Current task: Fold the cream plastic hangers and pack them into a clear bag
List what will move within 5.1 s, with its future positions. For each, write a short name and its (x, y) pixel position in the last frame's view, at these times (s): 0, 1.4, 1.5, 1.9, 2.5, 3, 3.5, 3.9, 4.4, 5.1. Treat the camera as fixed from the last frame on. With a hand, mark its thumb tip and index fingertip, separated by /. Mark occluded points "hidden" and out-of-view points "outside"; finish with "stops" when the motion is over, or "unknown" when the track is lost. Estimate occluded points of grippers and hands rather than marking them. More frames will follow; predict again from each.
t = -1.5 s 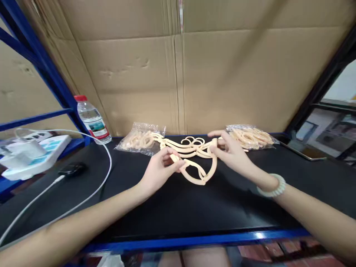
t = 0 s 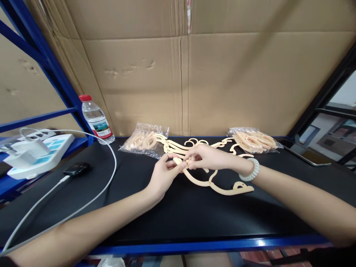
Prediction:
cream plastic folding hanger: (210, 183) (153, 199) (153, 199) (154, 201) (150, 199) (156, 199) (195, 169) (208, 169) (205, 173) (190, 170)
left hand: (188, 163)/(180, 159) (172, 166)/(179, 164) (173, 166)/(180, 163) (175, 164)/(182, 163) (185, 160)/(188, 165) (187, 152)/(186, 156) (173, 143)/(173, 144) (190, 163)/(184, 161) (191, 170)/(185, 169) (188, 168)/(182, 169)
right hand: (187, 167)/(186, 167) (189, 157)/(188, 159) (190, 156)/(190, 158) (191, 154)/(192, 157) (194, 155)/(194, 158) (199, 145)/(196, 151) (197, 134)/(197, 140) (189, 153)/(186, 159) (191, 161)/(190, 170) (188, 162)/(189, 167)

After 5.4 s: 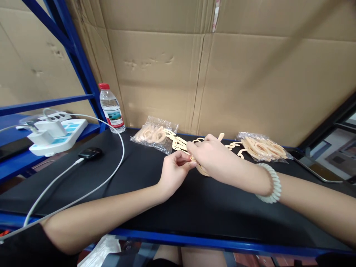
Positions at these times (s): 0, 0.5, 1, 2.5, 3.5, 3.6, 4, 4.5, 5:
cream plastic folding hanger: (204, 172) (214, 173) (218, 160) (205, 181) (201, 189) (202, 188) (204, 188) (203, 185) (206, 184)
left hand: (201, 165)/(193, 163) (195, 155)/(188, 152) (189, 147)/(183, 144) (199, 158)/(196, 151) (207, 166)/(203, 163) (208, 166)/(205, 162) (208, 168)/(207, 160) (204, 167)/(202, 159) (203, 165)/(199, 159)
right hand: (200, 159)/(193, 158) (220, 135)/(213, 138) (221, 156)/(224, 162) (212, 164)/(210, 170) (208, 170)/(203, 162) (207, 170)/(204, 163) (207, 169)/(205, 164) (210, 169)/(206, 162) (203, 178)/(205, 179)

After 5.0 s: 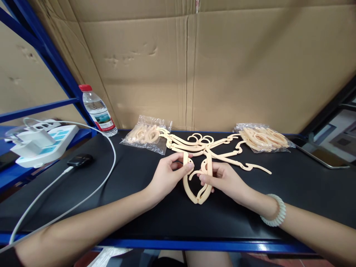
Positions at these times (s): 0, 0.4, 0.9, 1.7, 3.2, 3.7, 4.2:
cream plastic folding hanger: (199, 185) (203, 184) (199, 186) (184, 183) (168, 173) (171, 170) (171, 170)
left hand: (195, 165)/(193, 157) (197, 168)/(202, 162) (199, 169)/(201, 168) (191, 166)/(188, 170) (178, 162)/(169, 160) (204, 195)/(200, 196) (204, 203)/(203, 206)
right hand: (197, 179)/(199, 178) (198, 174)/(200, 176) (201, 169)/(198, 182) (202, 166)/(203, 167) (248, 127)/(245, 132) (250, 154)/(247, 153) (235, 160)/(233, 162)

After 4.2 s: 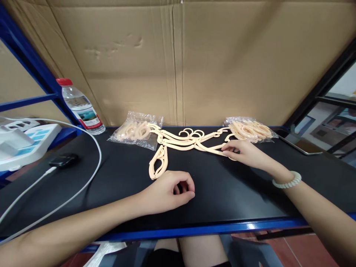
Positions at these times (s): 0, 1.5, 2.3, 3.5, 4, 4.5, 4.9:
cream plastic folding hanger: (195, 146) (190, 144) (192, 140) (191, 152) (190, 153) (194, 170) (193, 172)
left hand: (193, 194)/(192, 196) (158, 132)/(158, 132) (163, 139)/(155, 141) (165, 140)/(161, 133) (167, 142)/(163, 141) (181, 153)/(175, 138) (188, 162)/(185, 145)
right hand: (223, 152)/(221, 154) (221, 148)/(221, 150) (236, 139)/(227, 133) (224, 141)/(222, 135) (225, 141)/(225, 134) (217, 147)/(214, 135) (203, 155)/(200, 153)

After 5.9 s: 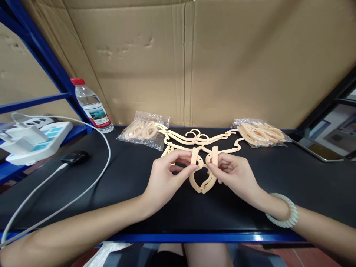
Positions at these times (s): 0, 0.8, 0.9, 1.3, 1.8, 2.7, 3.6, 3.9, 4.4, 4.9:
cream plastic folding hanger: (203, 174) (188, 178) (186, 181) (161, 159) (167, 162) (174, 168) (187, 169) (186, 169) (186, 167) (187, 165)
left hand: (198, 166)/(196, 158) (189, 163)/(191, 149) (190, 159)/(190, 153) (167, 135)/(165, 138) (172, 143)/(172, 145) (186, 161)/(174, 140) (193, 198)/(201, 191) (186, 195)/(198, 188) (186, 193)/(194, 182) (194, 189)/(196, 178)
right hand: (208, 165)/(212, 172) (190, 165)/(185, 172) (186, 167)/(186, 177) (194, 160)/(190, 171) (195, 160)/(191, 174) (193, 164)/(189, 175) (203, 185)/(189, 179) (203, 184)/(191, 182) (203, 187)/(188, 179) (204, 185)/(188, 178)

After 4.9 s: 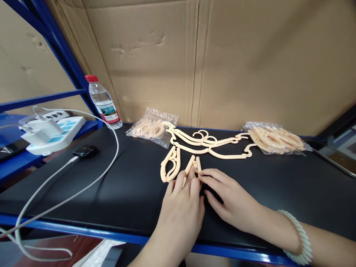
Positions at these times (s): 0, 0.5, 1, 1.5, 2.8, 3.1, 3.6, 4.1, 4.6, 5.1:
cream plastic folding hanger: (170, 165) (168, 164) (164, 164) (163, 165) (165, 180) stops
cream plastic folding hanger: (193, 168) (190, 163) (188, 172) (186, 173) stops
cream plastic folding hanger: (209, 150) (209, 150) (209, 150) (209, 150) (209, 150) (209, 150) (209, 150) (218, 143) (222, 117) (210, 139)
left hand: (199, 194)/(202, 182) (196, 191)/(198, 175) (190, 191)/(188, 174) (180, 194)/(175, 174) (200, 227)/(208, 213) (199, 224)/(209, 215) (196, 237)/(210, 242) (172, 188)/(180, 178) (183, 137)/(185, 139) (172, 135)/(176, 135)
right hand: (210, 191)/(194, 182) (207, 192)/(190, 178) (203, 183)/(191, 169) (185, 193)/(184, 164) (244, 168)/(238, 164) (241, 166)/(235, 157) (228, 159)/(225, 159) (245, 150)/(239, 153) (248, 132)/(242, 133) (237, 149)/(230, 149)

